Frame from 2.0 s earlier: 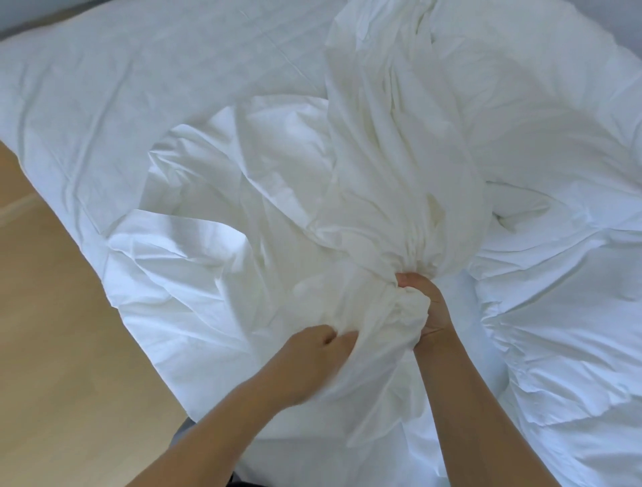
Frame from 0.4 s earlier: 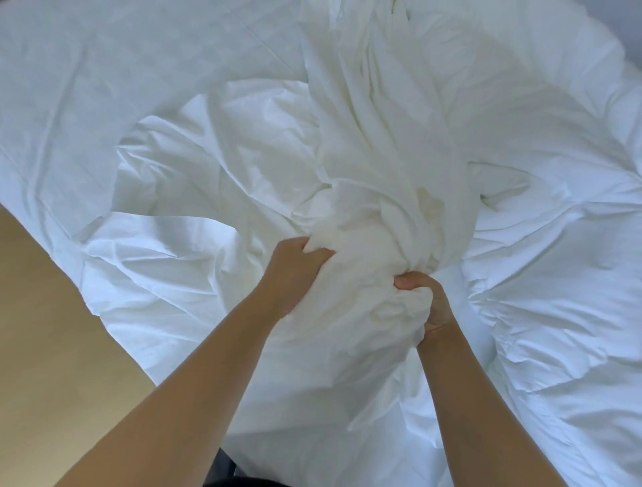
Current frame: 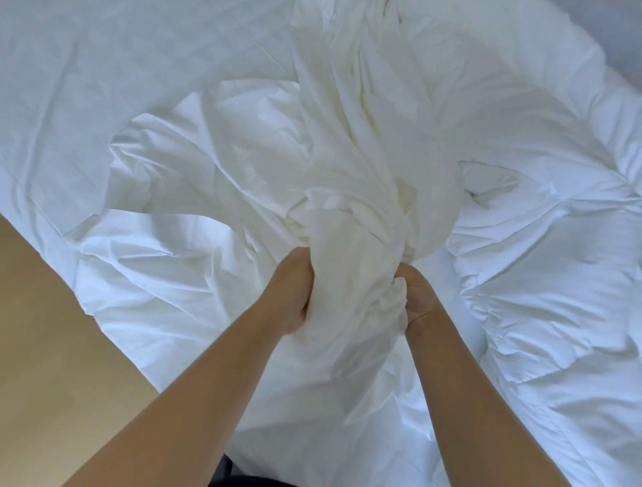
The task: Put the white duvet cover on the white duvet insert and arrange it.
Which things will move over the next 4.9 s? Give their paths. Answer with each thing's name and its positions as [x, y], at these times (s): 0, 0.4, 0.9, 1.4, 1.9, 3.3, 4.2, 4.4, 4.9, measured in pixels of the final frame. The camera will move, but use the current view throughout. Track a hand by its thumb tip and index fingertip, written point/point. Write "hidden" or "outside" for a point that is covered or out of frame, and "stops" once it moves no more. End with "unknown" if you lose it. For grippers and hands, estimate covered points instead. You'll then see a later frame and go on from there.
white duvet cover: [296, 221] [298, 210] [297, 217] [301, 184] [292, 192] [273, 176] [279, 179] [273, 164] [282, 164]
left hand: [330, 254]/[351, 264] [327, 240]/[332, 257] [304, 193]/[315, 195] [305, 189]/[301, 207] [334, 214]/[324, 224] [259, 192]/[248, 164] [341, 207]/[346, 216] [315, 183]/[313, 209] [322, 164]/[312, 199]

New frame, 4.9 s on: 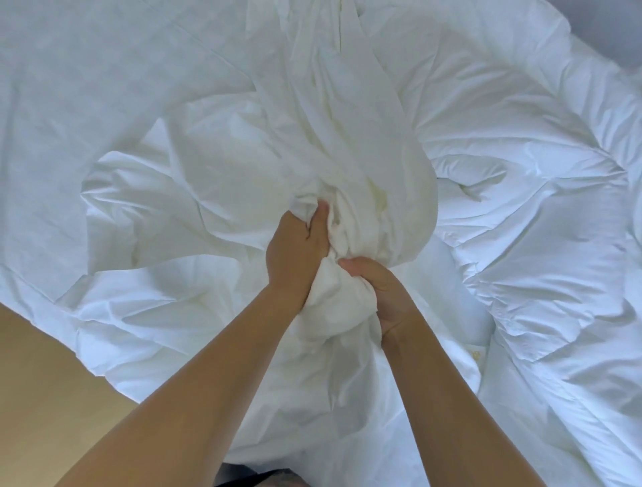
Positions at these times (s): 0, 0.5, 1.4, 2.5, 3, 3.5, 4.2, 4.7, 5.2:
white duvet cover: [281, 206] [291, 220] [289, 217] [281, 215] [276, 210] [281, 223] [281, 198] [279, 192] [278, 200]
left hand: [320, 195]/[317, 235] [324, 261]/[298, 271] [287, 229]/[275, 260] [275, 227]/[269, 258] [306, 231]/[285, 252] [303, 265]/[298, 277] [309, 219]/[296, 229] [302, 214]/[288, 229] [279, 225]/[279, 251]
right hand: [337, 265]/[321, 259] [370, 255]/[369, 263] [363, 286]/[358, 271] [331, 274]/[331, 274] [332, 308]/[321, 291] [340, 284]/[337, 281] [337, 274]/[326, 265] [334, 272]/[322, 266] [336, 288]/[321, 272]

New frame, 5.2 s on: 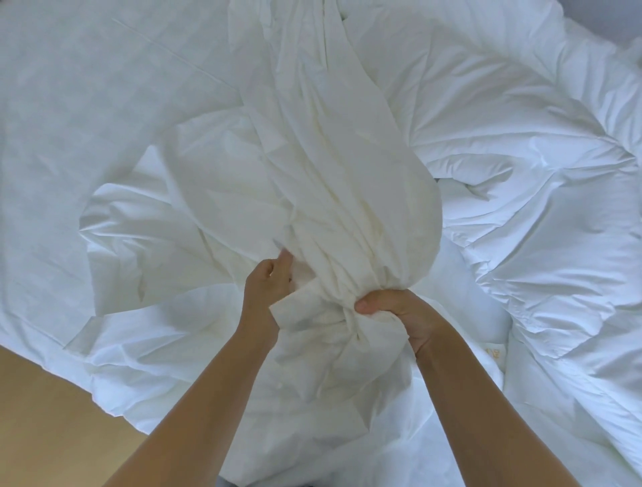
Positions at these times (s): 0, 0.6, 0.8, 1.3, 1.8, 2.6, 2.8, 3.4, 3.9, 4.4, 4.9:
white duvet cover: [286, 226] [285, 226] [292, 233] [374, 249] [460, 219] [482, 199] [480, 203] [490, 254] [363, 278] [210, 263] [194, 255]
white quilted duvet insert: [542, 186] [542, 186] [542, 186] [542, 186] [542, 186] outside outside outside [598, 234] [463, 201] [434, 209]
left hand: [288, 249]/[291, 277] [340, 255]/[323, 263] [430, 266]/[392, 284] [509, 266]/[489, 255] [587, 248]/[563, 230] [587, 248]/[537, 225] [580, 249]/[542, 231] [610, 306]/[562, 282] [414, 336]/[413, 307] [224, 326]/[227, 282] [207, 327]/[208, 290]
right hand: [356, 314]/[338, 298] [357, 302]/[346, 288] [376, 280]/[373, 287] [459, 291]/[488, 271] outside outside outside [574, 189]/[563, 207] [403, 380]/[399, 274] [284, 259]/[299, 257] [257, 300]/[247, 305]

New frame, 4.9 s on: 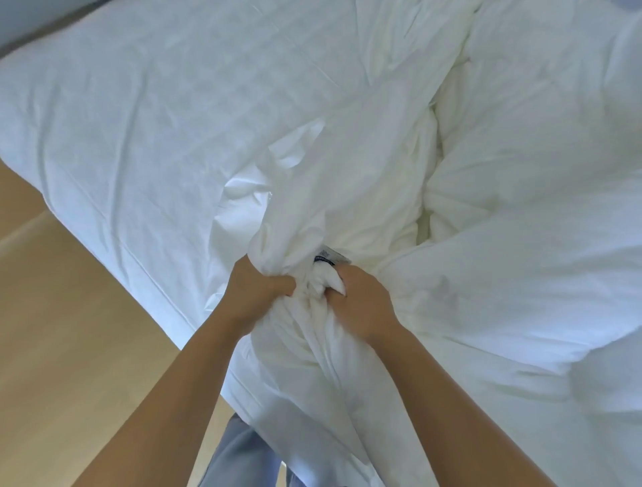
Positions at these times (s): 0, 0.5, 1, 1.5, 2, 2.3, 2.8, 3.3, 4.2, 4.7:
white duvet cover: [296, 226] [319, 229] [325, 237] [336, 240] [356, 243] [365, 246] [363, 245] [367, 253] [412, 253] [399, 254]
white quilted duvet insert: [527, 246] [532, 256] [527, 259] [540, 266] [562, 278] [569, 283] [567, 293] [571, 299] [631, 313] [615, 325]
left hand: [294, 291]/[295, 260] [314, 295]/[319, 263] [327, 309]/[341, 280] [345, 309]/[364, 296] [343, 295]/[353, 290] [374, 288]/[372, 302] [383, 289]/[389, 302] [372, 302]/[377, 308] [396, 273]/[405, 291] [390, 305]/[385, 303]
right hand: [333, 282]/[322, 284] [320, 289]/[311, 294] [328, 296]/[324, 304] [327, 309]/[332, 294] [364, 296]/[364, 288] [377, 303]/[367, 287] [383, 314]/[375, 292] [384, 324]/[377, 302] [469, 336]/[467, 339] [440, 328]/[511, 320]

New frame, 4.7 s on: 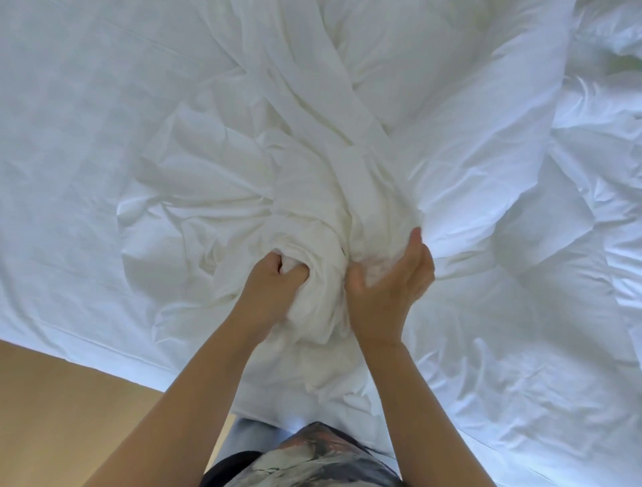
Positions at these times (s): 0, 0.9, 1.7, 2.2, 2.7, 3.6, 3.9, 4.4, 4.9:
white duvet cover: [296, 211] [272, 207] [281, 211] [276, 208] [276, 208] [271, 214] [270, 215] [266, 218] [270, 212]
white quilted duvet insert: [522, 186] [490, 186] [491, 178] [484, 176] [489, 176] [480, 187] [477, 189] [475, 190] [481, 191]
left hand: [306, 263]/[305, 262] [303, 232]/[299, 264] [282, 167]/[255, 201] [294, 234]/[295, 250] [274, 227]/[275, 241] [273, 222]/[261, 234] [265, 233]/[286, 244] [286, 242]/[282, 255] [283, 237]/[298, 230]
right hand: [359, 263]/[413, 227] [332, 168]/[335, 187] [308, 250]/[313, 260] [304, 248]/[302, 245] [370, 246]/[390, 262] [291, 234]/[311, 241] [302, 237]/[306, 254] [314, 231]/[307, 247] [354, 190]/[364, 196]

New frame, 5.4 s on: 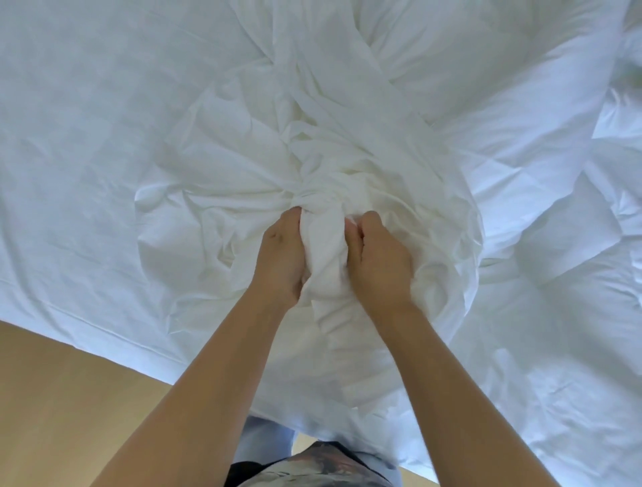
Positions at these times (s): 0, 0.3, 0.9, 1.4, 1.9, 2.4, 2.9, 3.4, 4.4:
white duvet cover: [311, 201] [311, 203] [305, 202] [289, 192] [298, 132] [307, 86] [338, 56] [297, 102] [254, 84]
white quilted duvet insert: [547, 191] [550, 188] [545, 186] [517, 160] [557, 97] [561, 85] [596, 82] [543, 76] [477, 77]
left hand: [298, 204]/[319, 211] [295, 228]/[315, 227] [320, 240]/[315, 221] [259, 244]/[245, 229] [391, 99]/[359, 102] [349, 72]/[367, 65] [413, 63]/[413, 55] [338, 68]/[321, 50] [297, 111]/[297, 112]
right hand: [349, 216]/[359, 233] [366, 233]/[373, 240] [334, 238]/[342, 229] [301, 234]/[303, 227] [411, 116]/[436, 98] [394, 62]/[408, 67] [503, 67]/[590, 35] [303, 154]/[290, 155] [274, 157]/[276, 166]

